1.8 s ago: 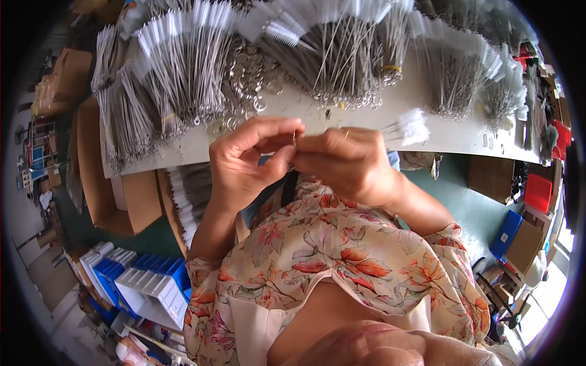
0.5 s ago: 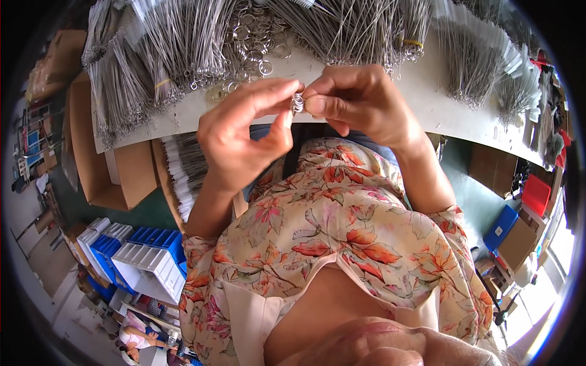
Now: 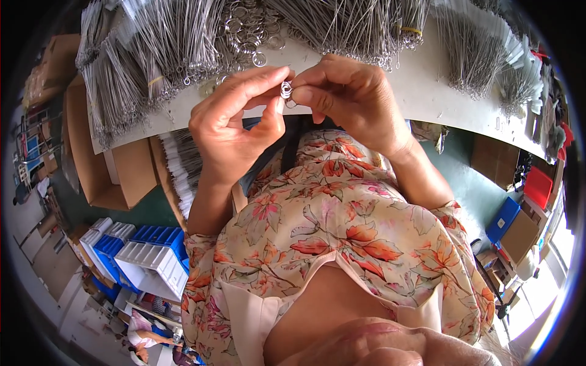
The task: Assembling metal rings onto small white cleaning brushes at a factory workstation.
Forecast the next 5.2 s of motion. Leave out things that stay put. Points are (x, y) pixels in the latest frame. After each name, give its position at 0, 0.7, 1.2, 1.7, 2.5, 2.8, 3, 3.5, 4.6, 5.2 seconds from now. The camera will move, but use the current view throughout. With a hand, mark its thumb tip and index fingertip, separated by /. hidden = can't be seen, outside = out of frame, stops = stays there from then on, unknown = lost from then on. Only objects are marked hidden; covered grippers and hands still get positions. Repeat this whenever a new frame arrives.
metal split ring: (285, 91) (285, 95) (289, 98) (280, 93) (274, 99) stops
bunch of white wire brushes: (295, 97) (299, 106) (302, 105) (360, 87) (349, 87) stops
bunch of white wire brushes: hidden hidden hidden hidden outside outside hidden (498, 38) (519, 47) hidden
few thin white wire brushes: hidden hidden hidden hidden (160, 15) (109, 35) (117, 51) (101, 72) (65, 82) (75, 75)
left hand: (280, 98)/(283, 70) (277, 100)/(282, 74) (279, 99)/(284, 76) (218, 34)/(212, 17) (177, 19)/(171, 26) (116, 49)/(120, 42) (132, 56)/(124, 72) (113, 79)/(117, 84) (72, 92)/(75, 81) (91, 94)/(105, 89)
right hand: (300, 96)/(293, 90) (307, 100)/(300, 102) (302, 100)/(300, 100) (305, 100)/(295, 93) outside outside unknown

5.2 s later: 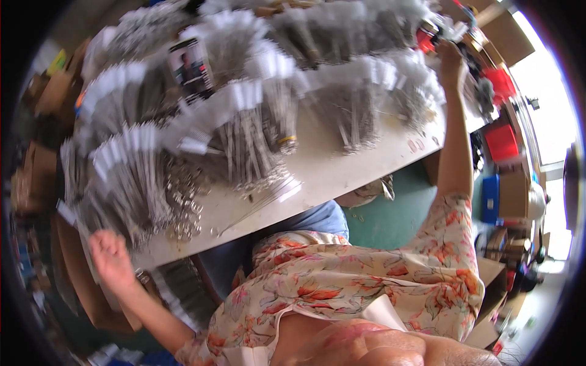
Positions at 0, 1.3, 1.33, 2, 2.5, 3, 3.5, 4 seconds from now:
metal split ring: (215, 232) (215, 232) (215, 232) (214, 234) (212, 236) (223, 249) (220, 240) (221, 234)
bunch of white wire brushes: (264, 203) (264, 203) (264, 203) (264, 203) (267, 204) (237, 244) (248, 240) (253, 238)
bunch of white wire brushes: (438, 37) (307, 205) (305, 207) (328, 185) (287, 205) (278, 234) (230, 227) (226, 227)
left hand: (93, 241)/(102, 238) (279, 248)/(231, 176) (282, 253)/(242, 179) (212, 230)/(208, 224) (213, 237)/(210, 236) (218, 247)/(222, 240) (219, 237)/(210, 225) (218, 232)/(215, 218)
right hand: (438, 43)/(436, 42) (268, 225)/(262, 224) (269, 228)/(264, 227) (324, 187)/(323, 186) (240, 238)/(239, 235) (251, 248)/(248, 245) (233, 229)/(231, 231) (233, 232)/(229, 227)

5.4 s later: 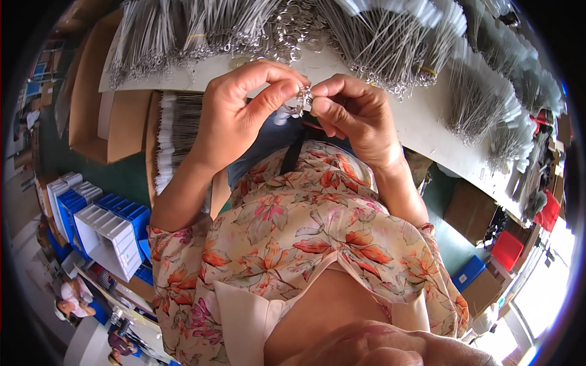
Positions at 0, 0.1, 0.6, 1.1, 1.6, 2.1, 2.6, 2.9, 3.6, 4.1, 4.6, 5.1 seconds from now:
metal split ring: (303, 95) (293, 90) (241, 96) hidden hidden hidden hidden hidden hidden hidden hidden hidden
bunch of white wire brushes: (293, 109) (280, 107) (247, 121) (137, 140) (212, 116) hidden hidden hidden hidden hidden hidden hidden
bunch of white wire brushes: hidden hidden hidden hidden hidden hidden hidden outside outside (453, 4) (498, 26) (499, 45)
left hand: (292, 86)/(297, 82) (282, 84)/(292, 85) (232, 78)/(247, 73) (136, 126)/(141, 123) (217, 113)/(215, 111) (104, 78)/(107, 71) outside outside outside outside unknown
right hand: (316, 103)/(310, 98) (309, 103)/(304, 98) (256, 103)/(260, 94) (278, 107)/(280, 103) (283, 110)/(285, 109) (287, 117)/(284, 116) (472, 18)/(464, 18) outside unknown

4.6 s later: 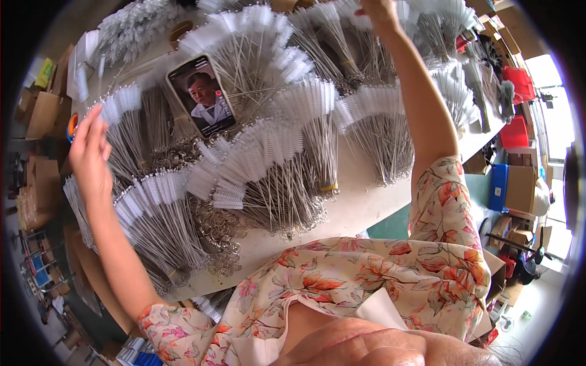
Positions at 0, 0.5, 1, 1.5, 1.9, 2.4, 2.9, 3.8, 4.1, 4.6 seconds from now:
bunch of white wire brushes: (357, 9) (373, 18) outside (328, 215) (343, 225) (306, 256) (394, 194) (300, 233) (273, 234) (327, 235)
few thin white wire brushes: (92, 91) (104, 192) (136, 234) (286, 232) hidden hidden hidden hidden hidden hidden
metal split ring: hidden hidden hidden hidden hidden hidden hidden (215, 214) (250, 238) (258, 274)
left hand: (96, 119)/(99, 107) (119, 220)/(132, 210) (150, 256)/(162, 247) (309, 239)/(310, 234) (320, 243)/(321, 238) (296, 277)/(288, 273) (255, 246)/(231, 232) (216, 214)/(211, 212) (239, 240)/(242, 234) (254, 277)/(251, 265)
right hand: outside (376, 25)/(380, 23) outside (330, 270)/(308, 225) (355, 187)/(340, 190) (296, 266)/(295, 268) (349, 215)/(346, 216) (293, 246)/(293, 246) (268, 254)/(265, 247) (281, 276)/(267, 279)

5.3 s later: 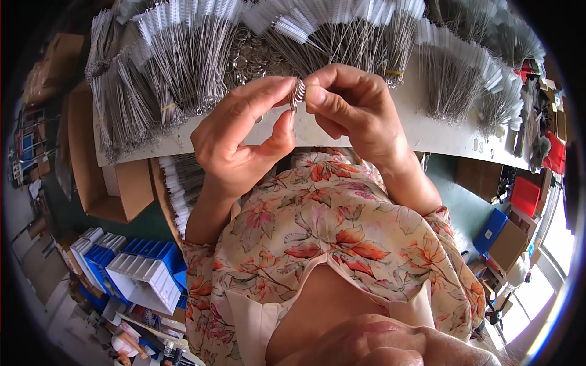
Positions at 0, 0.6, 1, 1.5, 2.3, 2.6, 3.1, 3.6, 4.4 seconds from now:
bunch of white wire brushes: (306, 93) (289, 112) (341, 122) (350, 126) stops
metal split ring: (295, 96) (281, 103) (273, 134) stops
bunch of white wire brushes: hidden hidden hidden (363, 29) (456, 57) (441, 55) (507, 97) (482, 77) (496, 83)
few thin white wire brushes: hidden hidden hidden (102, 98) (147, 47) (139, 48) (134, 40) (173, 38) (215, 48)
left hand: (286, 106)/(284, 80) (274, 107)/(279, 83) (125, 94)/(120, 100) (114, 104)/(113, 105) (167, 56)/(161, 61) (146, 58)/(145, 59) (141, 66)/(149, 51) (166, 60)/(176, 49) (207, 72)/(226, 69)
right hand: (314, 95)/(304, 99) (296, 121)/(292, 116) (289, 138)/(284, 131) (366, 36)/(367, 33) (458, 68)/(456, 68) (441, 58)/(444, 61) (518, 103)/(510, 100) (484, 84)/(482, 79) (496, 87)/(499, 87)

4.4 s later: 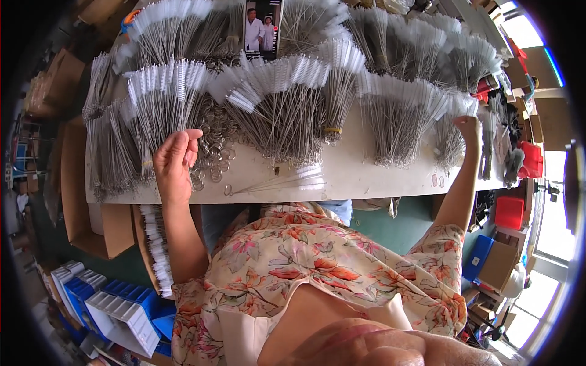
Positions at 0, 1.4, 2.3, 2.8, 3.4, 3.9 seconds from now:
bunch of white wire brushes: (282, 183) (282, 183) (282, 183) (282, 183) (292, 180) (312, 176)
metal split ring: (228, 190) (228, 190) (228, 190) (228, 190) (235, 186) (233, 173)
bunch of white wire brushes: (455, 114) (365, 107) (318, 188) (325, 209) (389, 190) (303, 186)
left hand: (179, 134)/(194, 132) (319, 140)/(320, 125) (323, 222)/(320, 118) (305, 213)/(301, 199) (241, 190)/(234, 185) (235, 176)/(234, 171)
right hand: (456, 119)/(459, 118) (355, 115)/(329, 89) (301, 175)/(297, 172) (306, 201)/(305, 211) (345, 181)/(345, 180) (262, 196)/(261, 193)

